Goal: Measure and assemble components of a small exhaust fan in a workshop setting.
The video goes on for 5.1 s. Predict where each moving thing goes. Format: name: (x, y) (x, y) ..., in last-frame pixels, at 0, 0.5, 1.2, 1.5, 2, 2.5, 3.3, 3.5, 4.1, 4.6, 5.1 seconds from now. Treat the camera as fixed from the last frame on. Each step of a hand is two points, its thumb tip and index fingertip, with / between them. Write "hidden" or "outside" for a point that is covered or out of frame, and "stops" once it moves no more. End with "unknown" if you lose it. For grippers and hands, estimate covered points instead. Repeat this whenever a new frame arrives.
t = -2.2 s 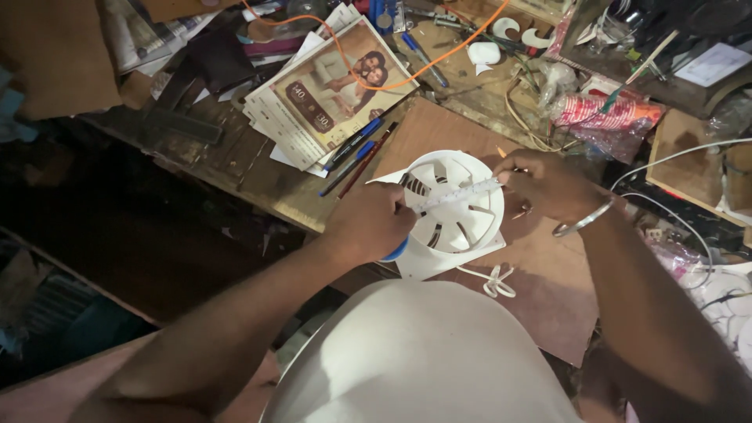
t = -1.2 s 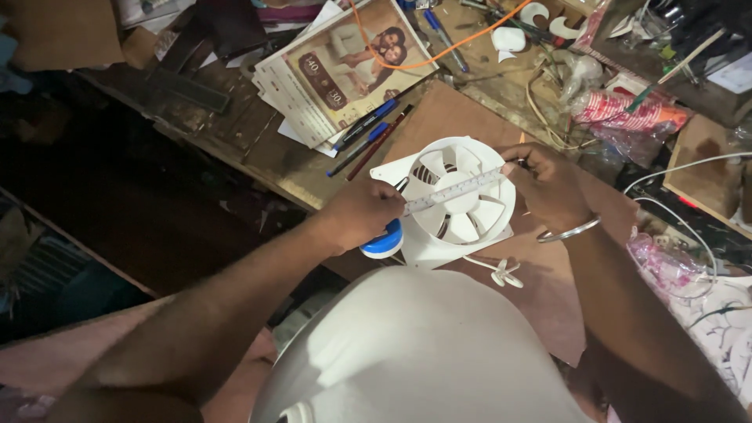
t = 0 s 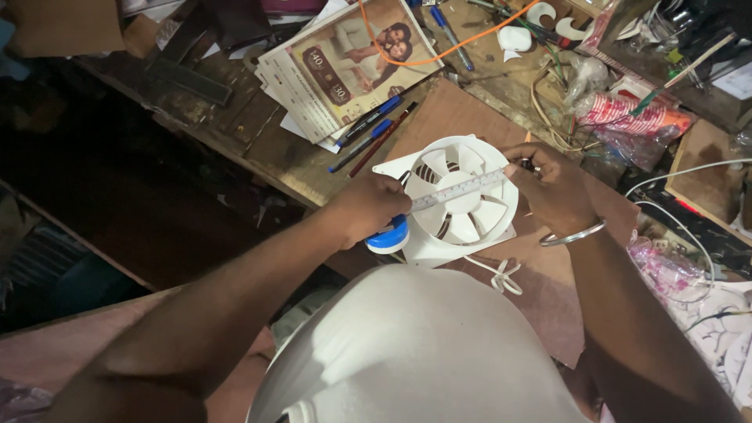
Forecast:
red and black pencil: (526, 159) (503, 160) (475, 172) (451, 197) (440, 202) stops
right hand: (508, 170)/(505, 160) (471, 187)/(480, 155) (465, 177)/(451, 168) (449, 205)/(437, 200) (430, 210)/(422, 205) (426, 208)/(421, 203) stops

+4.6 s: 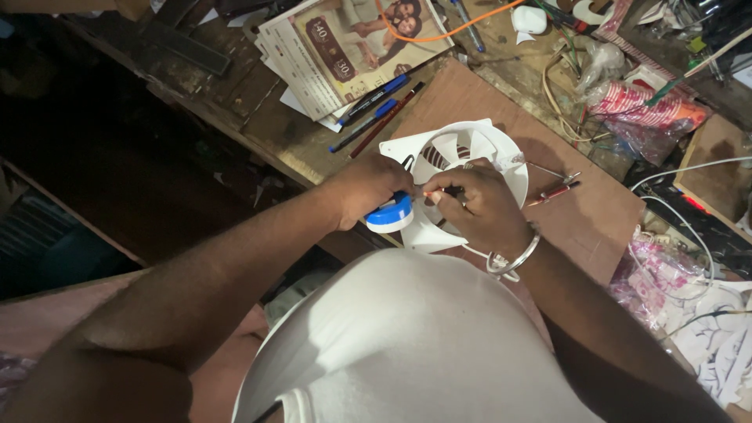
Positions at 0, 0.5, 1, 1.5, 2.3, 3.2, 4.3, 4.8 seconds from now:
white exhaust fan: (455, 180) (455, 180) (455, 180) (462, 189) (366, 62) (335, 48) stops
blue and white tape measure: (389, 214) (390, 213) (393, 214) (388, 211) (236, 202) (304, 240) (432, 160) (419, 154)
red and black pencil: (447, 192) (447, 192) (504, 182) (492, 219) (404, 73) (494, 99) (541, 208) (533, 206)
left hand: (412, 184)/(416, 195) (406, 189)/(410, 200) (397, 198)/(411, 193) (405, 189)/(404, 195) (219, 176)/(232, 171) (310, 202)/(309, 216) (444, 165)/(454, 159) (434, 162)/(440, 144)
right hand: (433, 197)/(429, 193) (434, 199)/(429, 194) (485, 184)/(477, 170) (480, 246)/(484, 231) (399, 113)/(404, 98) (480, 109)/(477, 99) (523, 214)/(521, 207) (518, 213)/(517, 210)

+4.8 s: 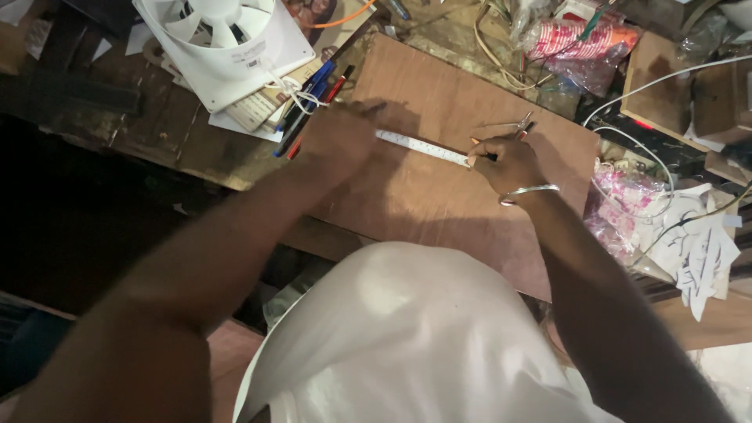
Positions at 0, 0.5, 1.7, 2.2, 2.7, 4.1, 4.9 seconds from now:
blue and white tape measure: (356, 127) (338, 119) (346, 122) stops
red and black pencil: (486, 152) (485, 151) (488, 150) (500, 147) (516, 170) (452, 181) (444, 168)
left hand: (373, 133)/(375, 112) (345, 118)/(344, 110) (365, 126)/(356, 119) stops
right hand: (473, 163)/(472, 160) (474, 161)/(471, 160) (475, 160)/(471, 156) (483, 156)/(481, 153) (505, 173)/(509, 158) (444, 182)/(442, 173) (439, 167)/(437, 156)

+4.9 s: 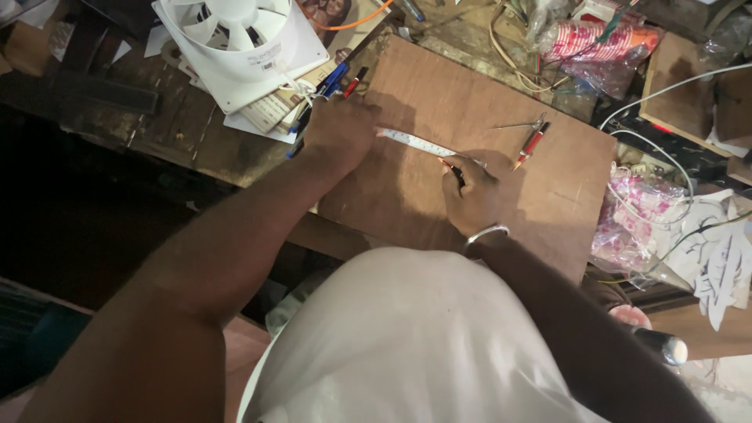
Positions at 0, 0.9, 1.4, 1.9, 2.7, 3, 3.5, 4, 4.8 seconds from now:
blue and white tape measure: (357, 126) (356, 124) (354, 123) (339, 128) (314, 137) stops
red and black pencil: (454, 172) (452, 169) (456, 167) (461, 164) (417, 204) (381, 169) (322, 111) stops
left hand: (375, 130)/(369, 119) (376, 130)/(366, 118) (368, 126)/(363, 116) (357, 121)/(351, 100) (402, 211)/(398, 201) (332, 135)/(331, 122) (374, 144)/(360, 117) (405, 200)/(396, 191) (403, 205)/(400, 194)
right hand: (448, 171)/(446, 159) (445, 168)/(444, 158) (450, 169)/(448, 159) (455, 170)/(453, 157) (425, 209)/(416, 204) (521, 149)/(524, 134) (515, 149)/(523, 137) (518, 163)/(519, 153) (520, 161)/(522, 154)

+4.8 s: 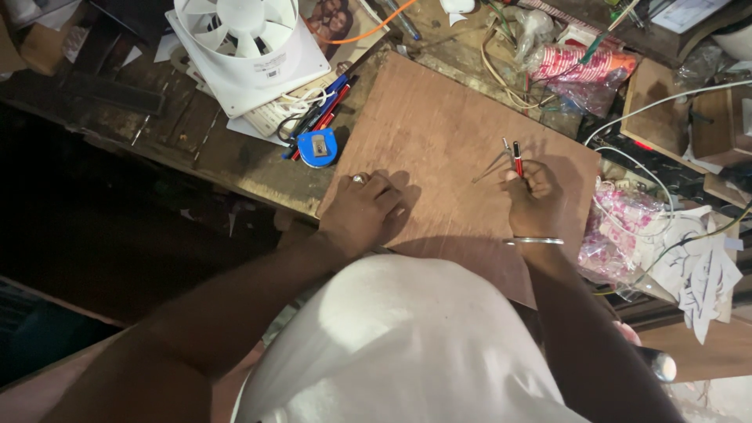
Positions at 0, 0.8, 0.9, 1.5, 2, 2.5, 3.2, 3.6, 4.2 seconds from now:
metal drawing compass with red pencil: (516, 161) (512, 164) (510, 165) (492, 162) (495, 162) (499, 164) (480, 163) (473, 163) (474, 163)
left hand: (399, 212)/(397, 202) (400, 211)/(398, 202) (400, 211)/(398, 202) (500, 178)/(488, 178) (494, 179)/(478, 168) (494, 175)/(486, 167) (456, 166)/(455, 166) (449, 166)/(451, 168) (450, 172)/(453, 171)
right hand: (511, 173)/(513, 167) (508, 175)/(512, 168) (505, 178)/(508, 171) (482, 184)/(484, 193) (508, 180)/(506, 172) (503, 172)/(500, 164) (499, 166)/(495, 165) (493, 165)/(492, 162) (492, 165)/(490, 163)

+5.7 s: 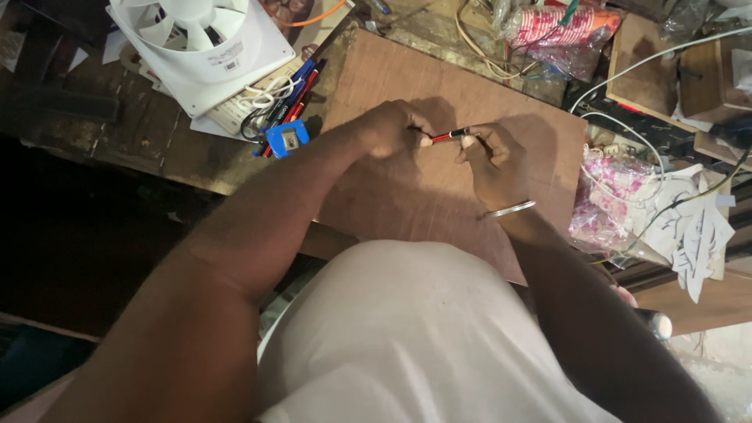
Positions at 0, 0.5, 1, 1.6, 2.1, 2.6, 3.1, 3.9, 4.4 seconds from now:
metal drawing compass with red pencil: (448, 136) (445, 139) (462, 125) (491, 152) (503, 156) (504, 159) (484, 146) (446, 145) (440, 133)
left hand: (427, 144)/(431, 141) (425, 145)/(427, 138) (437, 137)/(430, 131) (472, 154)/(475, 149) (474, 166)/(472, 162) (478, 162)/(471, 157) (465, 162)/(459, 157) (457, 184)/(446, 162) (317, 179)/(309, 185)
right hand: (467, 138)/(465, 135) (465, 139)/(464, 134) (479, 135)/(481, 132) (511, 154)/(513, 133) (508, 170)/(506, 163) (507, 178)/(510, 171) (496, 145)/(498, 139) (456, 149)/(458, 139) (444, 138)/(453, 129)

